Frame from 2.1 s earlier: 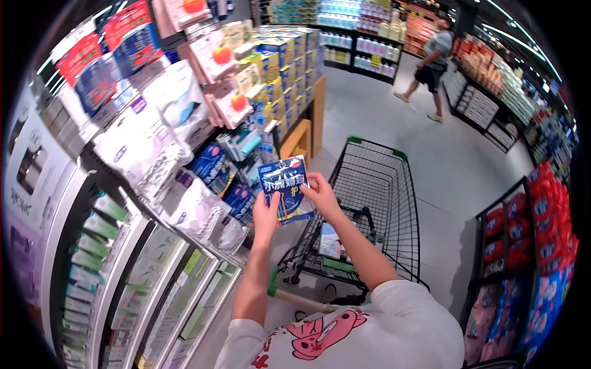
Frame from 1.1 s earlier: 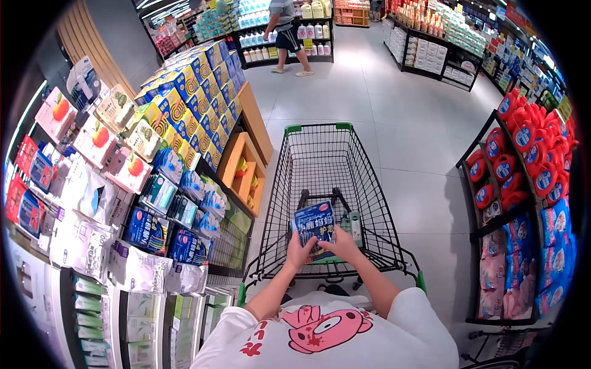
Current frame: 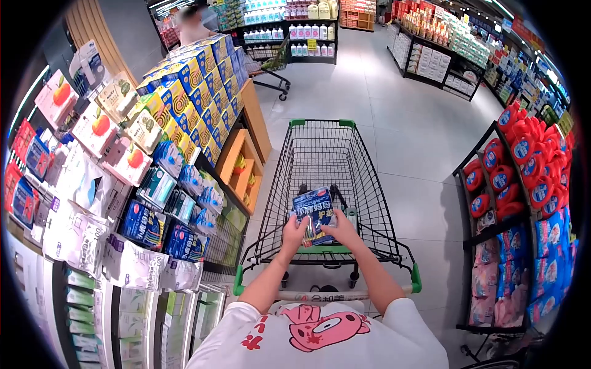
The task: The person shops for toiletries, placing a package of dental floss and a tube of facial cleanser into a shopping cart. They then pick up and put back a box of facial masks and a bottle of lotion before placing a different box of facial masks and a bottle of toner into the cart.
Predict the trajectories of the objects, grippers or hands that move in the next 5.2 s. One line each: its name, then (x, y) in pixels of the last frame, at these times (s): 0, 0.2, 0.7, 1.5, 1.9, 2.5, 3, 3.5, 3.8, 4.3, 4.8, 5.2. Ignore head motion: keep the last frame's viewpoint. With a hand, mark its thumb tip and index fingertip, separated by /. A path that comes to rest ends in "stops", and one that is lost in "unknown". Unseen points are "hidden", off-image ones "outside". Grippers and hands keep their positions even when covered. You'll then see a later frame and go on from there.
left hand: (307, 218)/(306, 220) (309, 225)/(306, 221) (319, 232)/(316, 228) (314, 226)/(306, 222) (314, 224)/(308, 221) (320, 229)/(312, 224) (317, 228)/(309, 223) (316, 224)/(308, 219) (314, 224)/(305, 221) (314, 226)/(305, 223) (316, 227)/(308, 224) (309, 230)/(302, 225)
right hand: (322, 228)/(332, 211) (322, 233)/(332, 214) (328, 237)/(336, 220) (393, 307)/(403, 305) (339, 217)/(344, 204) (325, 238)/(336, 216) (327, 242)/(334, 217) (325, 242)/(331, 216) (324, 242)/(330, 216) (323, 244)/(330, 218) (331, 238)/(339, 214) (325, 242)/(334, 221)

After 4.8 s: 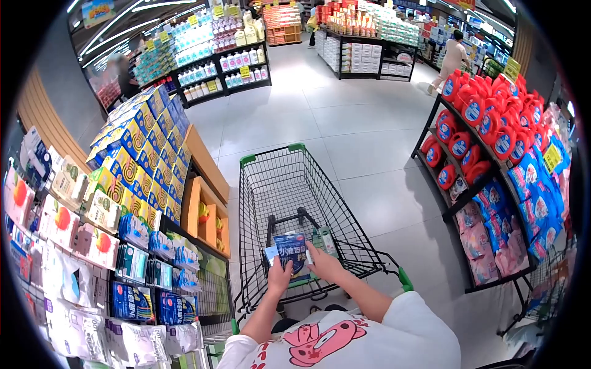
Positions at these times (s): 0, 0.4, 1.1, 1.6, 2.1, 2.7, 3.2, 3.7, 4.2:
blue dental floss package: (291, 253) (288, 259) (278, 263) (279, 263) (274, 260) (285, 254) (285, 248) (283, 248) (289, 254)
left hand: (292, 261)/(283, 260) (286, 266)/(279, 263) (275, 269)/(267, 264) (277, 269)/(269, 266) (274, 266)/(266, 263) (284, 258)/(275, 257) (278, 254)/(277, 251) (278, 257)/(277, 251) (282, 261)/(284, 256)
right hand: (310, 266)/(311, 242) (305, 272)/(308, 250) (292, 275)/(298, 257) (295, 275)/(299, 257) (295, 274)/(298, 255) (306, 265)/(311, 246) (303, 257)/(306, 251) (299, 261)/(298, 257) (301, 264)/(301, 258)

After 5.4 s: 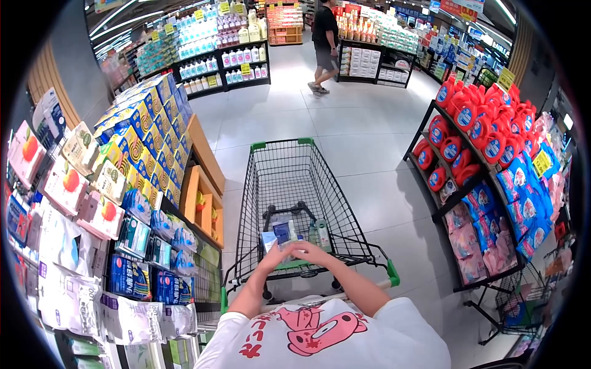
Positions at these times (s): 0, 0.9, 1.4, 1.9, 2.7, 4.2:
blue dental floss package: (284, 236) (281, 235) (291, 231) (295, 238) (308, 238) (301, 186)
left hand: (292, 246)/(289, 239) (287, 248)/(287, 240) (274, 233)/(280, 234) (287, 246)/(289, 242) (292, 246)/(286, 248) (265, 246)/(257, 237)
right hand: (294, 252)/(291, 245) (297, 248)/(295, 244) (302, 242)/(299, 236) (300, 244)/(299, 242) (300, 247)/(307, 239) (337, 226)/(341, 216)

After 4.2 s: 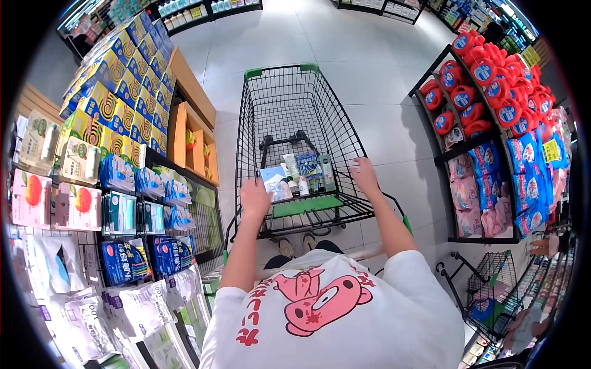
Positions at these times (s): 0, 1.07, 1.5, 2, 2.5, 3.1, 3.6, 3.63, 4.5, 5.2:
black wire shopping cart with green trim: (294, 150) (280, 140) (278, 123) (275, 96) (279, 86) (294, 72) (309, 75) (310, 76) (336, 109) (306, 142)
left hand: (270, 195)/(260, 185) (220, 189)/(216, 184) (221, 171)/(214, 166) (222, 139)/(218, 133) (221, 120)/(218, 116) (228, 90)/(227, 83) (236, 84)/(237, 74) (236, 85)/(237, 74) (247, 83)/(252, 75) (206, 36)/(225, 27)
right hand: (351, 170)/(355, 159) (357, 187)/(364, 178) (354, 163)/(361, 152) (347, 126)/(352, 118) (340, 113)/(348, 108) (339, 105)/(350, 102) (342, 118)/(361, 112) (343, 121)/(361, 114) (336, 183)/(358, 185) (174, 269)/(198, 312)

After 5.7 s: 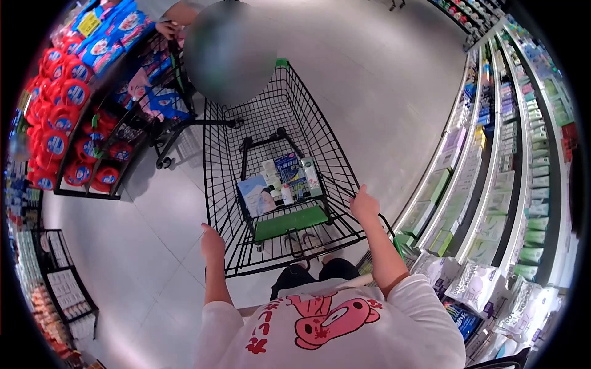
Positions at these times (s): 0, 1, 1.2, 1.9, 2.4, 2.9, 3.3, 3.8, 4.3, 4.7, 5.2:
black wire shopping cart with green trim: (272, 159) (356, 134) (363, 128) (365, 109) (362, 126) (356, 135) (352, 135) (352, 123) (356, 101) (365, 98) (385, 111)
left hand: (214, 238)/(203, 227) (277, 165)/(272, 153) (283, 158)/(279, 144) (286, 125)/(283, 114) (281, 149)/(277, 133) (273, 160)/(269, 144) (269, 163)/(264, 146) (268, 145)/(266, 130) (279, 113)/(276, 104) (289, 101)/(287, 91) (310, 102)/(309, 90)
right hand: (351, 200)/(365, 189) (398, 201)/(412, 200) (403, 196)/(418, 195) (401, 176)/(416, 178) (400, 195)/(415, 195) (395, 202)/(409, 203) (390, 204)/(407, 203) (390, 190)/(405, 192) (392, 166)/(407, 168) (396, 160)/(410, 164) (407, 176)/(421, 180)

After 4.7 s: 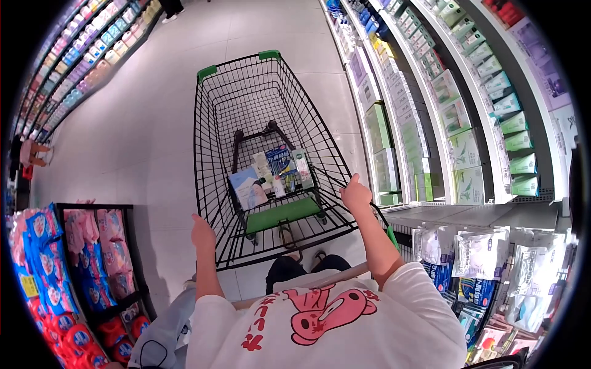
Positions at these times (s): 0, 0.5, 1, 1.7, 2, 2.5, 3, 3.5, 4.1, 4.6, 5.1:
black wire shopping cart with green trim: (262, 154) (292, 145) (319, 127) (329, 103) (325, 98) (312, 87) (297, 68) (299, 59) (311, 41) (312, 30) (306, 16)
left hand: (203, 225)/(192, 215) (219, 207)/(208, 193) (237, 172)/(230, 160) (253, 150)/(245, 138) (252, 146)/(242, 133) (242, 134)/(232, 121) (228, 108)/(220, 99) (230, 92)/(224, 83) (249, 63)/(244, 58) (255, 52)/(250, 46) (255, 31)/(250, 28)
right hand: (341, 189)/(357, 180) (362, 192)/(378, 182) (374, 181)/(391, 175) (383, 155)/(399, 151) (381, 146)/(397, 141) (369, 130)/(384, 125) (353, 110)/(369, 106) (351, 97)/(366, 95) (359, 76)/(372, 75) (357, 61)/(371, 59) (346, 43)/(361, 43)

